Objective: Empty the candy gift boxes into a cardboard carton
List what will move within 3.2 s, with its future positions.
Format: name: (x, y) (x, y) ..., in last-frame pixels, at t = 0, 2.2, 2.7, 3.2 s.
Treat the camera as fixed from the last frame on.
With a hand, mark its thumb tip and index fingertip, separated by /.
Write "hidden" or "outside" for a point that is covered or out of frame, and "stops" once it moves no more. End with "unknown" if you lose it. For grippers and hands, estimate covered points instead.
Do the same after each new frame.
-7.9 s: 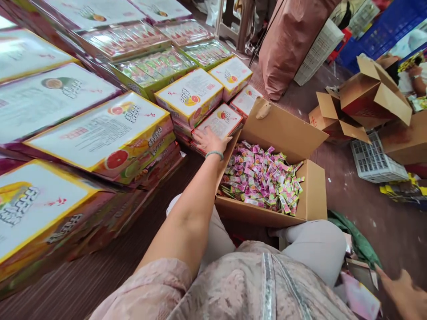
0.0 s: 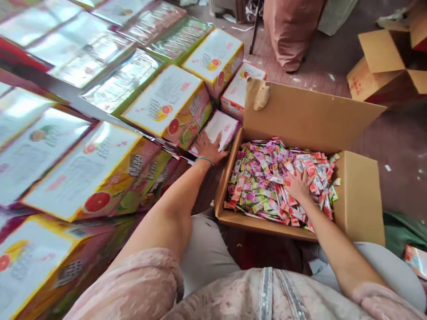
pink passion fruit candy gift box: (218, 133) (298, 186) (282, 201) (278, 196)
left hand: (228, 152)/(217, 134) (303, 196)/(295, 189) unknown
right hand: (284, 185)/(287, 173) (321, 183)/(305, 178) (291, 199)/(294, 187) (283, 199)/(277, 197)

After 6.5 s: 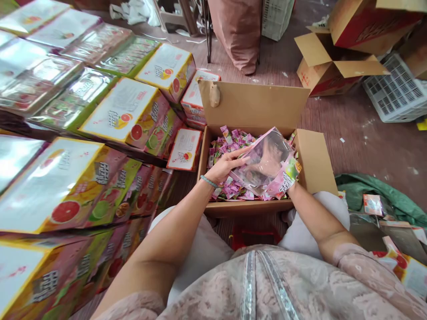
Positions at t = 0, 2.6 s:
right hand: (245, 159)/(254, 147) (292, 164)/(294, 151)

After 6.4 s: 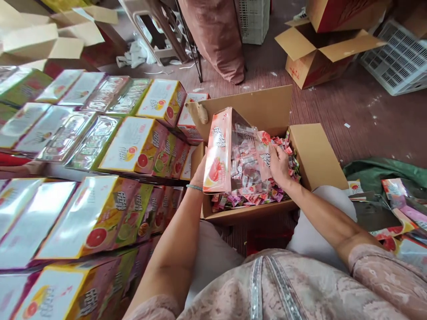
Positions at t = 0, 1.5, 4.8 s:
red and white candy gift box: (235, 153) (166, 145) hidden
large open cardboard carton: (254, 164) (254, 164) (272, 160)
left hand: (212, 147)/(222, 149) (141, 152)/(150, 146) unknown
right hand: (269, 142)/(270, 155) (238, 192)/(242, 171) (301, 162)/(317, 152)

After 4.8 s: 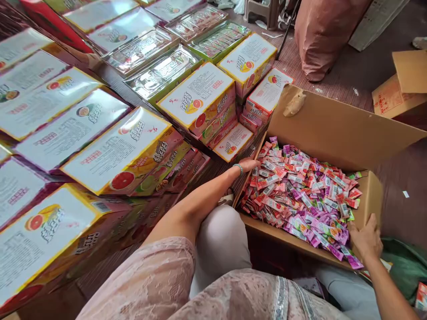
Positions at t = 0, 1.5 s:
large open cardboard carton: (308, 187) (303, 195)
right hand: (350, 215)/(373, 214) (347, 210)/(355, 206)

